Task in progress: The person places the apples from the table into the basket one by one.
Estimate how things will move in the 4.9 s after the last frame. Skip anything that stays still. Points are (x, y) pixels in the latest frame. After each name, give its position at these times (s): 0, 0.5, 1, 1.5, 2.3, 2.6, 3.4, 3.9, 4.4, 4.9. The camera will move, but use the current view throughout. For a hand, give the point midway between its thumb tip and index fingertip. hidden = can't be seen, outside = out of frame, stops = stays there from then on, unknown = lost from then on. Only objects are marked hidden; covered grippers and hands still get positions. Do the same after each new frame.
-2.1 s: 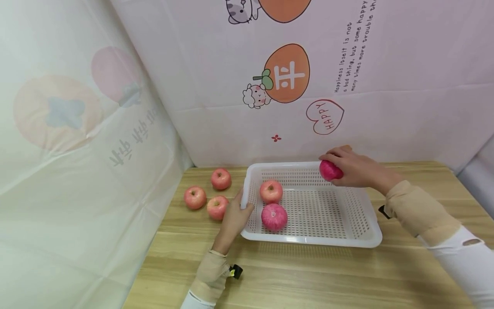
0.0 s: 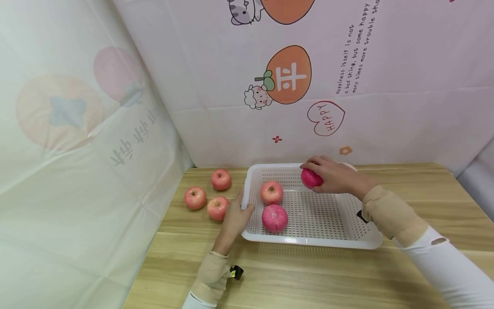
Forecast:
dark pink pomegranate: (313, 177) (308, 181) (304, 183) (302, 185) (299, 189) stops
right hand: (312, 180) (307, 184) (303, 186) (301, 188) (298, 192) (299, 192) (298, 195) (299, 195) (299, 193) (307, 188)

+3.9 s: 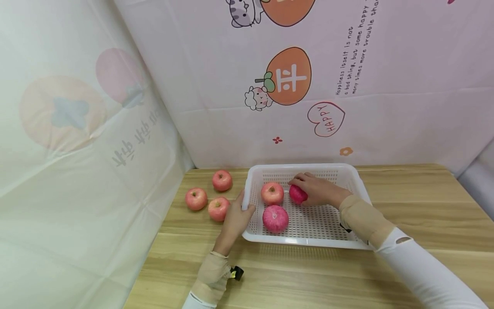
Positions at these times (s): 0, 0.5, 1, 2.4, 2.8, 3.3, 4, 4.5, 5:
right hand: (299, 196) (300, 193) (307, 189) (342, 183) (354, 186) (363, 191) (365, 194) (367, 191) (367, 195)

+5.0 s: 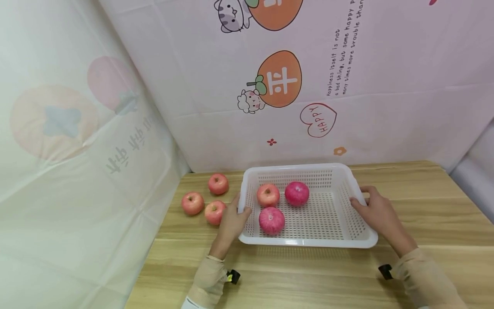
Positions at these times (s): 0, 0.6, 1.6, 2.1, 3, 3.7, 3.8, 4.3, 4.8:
left hand: (250, 199) (250, 200) (244, 196) (234, 194) (227, 199) (227, 207) stops

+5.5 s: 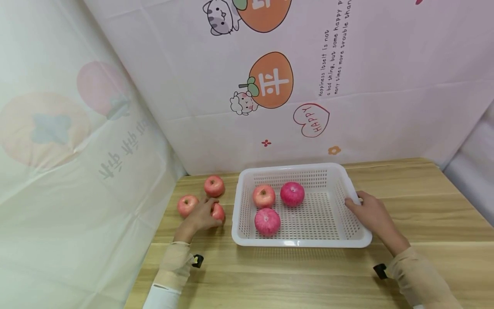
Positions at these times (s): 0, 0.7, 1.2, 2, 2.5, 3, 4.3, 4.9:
red-yellow apple: (215, 215) (217, 210) (219, 207) (222, 203) (225, 201) (232, 199) (247, 195) (258, 195)
left hand: (225, 211) (226, 207) (229, 206) (233, 202) (235, 200) (242, 198) (258, 197) (268, 196)

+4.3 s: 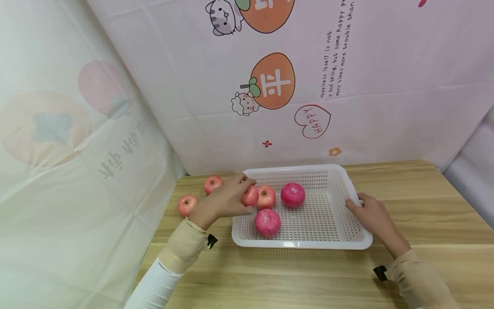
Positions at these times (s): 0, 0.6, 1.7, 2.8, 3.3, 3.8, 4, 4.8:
red-yellow apple: (248, 196) (259, 196) (274, 199) (289, 206) (293, 210) (295, 211) (295, 213) (297, 219)
left hand: (259, 197) (268, 197) (284, 202) (300, 208) (303, 214) (304, 214) (305, 215) (305, 222)

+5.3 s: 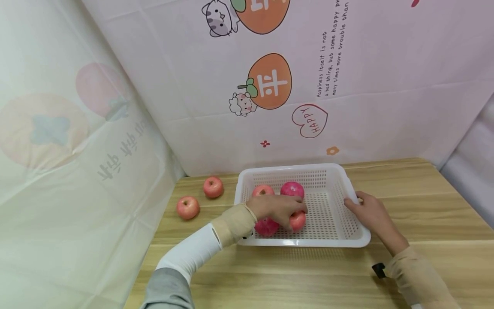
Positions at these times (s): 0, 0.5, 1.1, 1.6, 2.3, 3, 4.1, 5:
left hand: (304, 224) (304, 224) (304, 225) (306, 223) (305, 217) (292, 205) (267, 192) (249, 181)

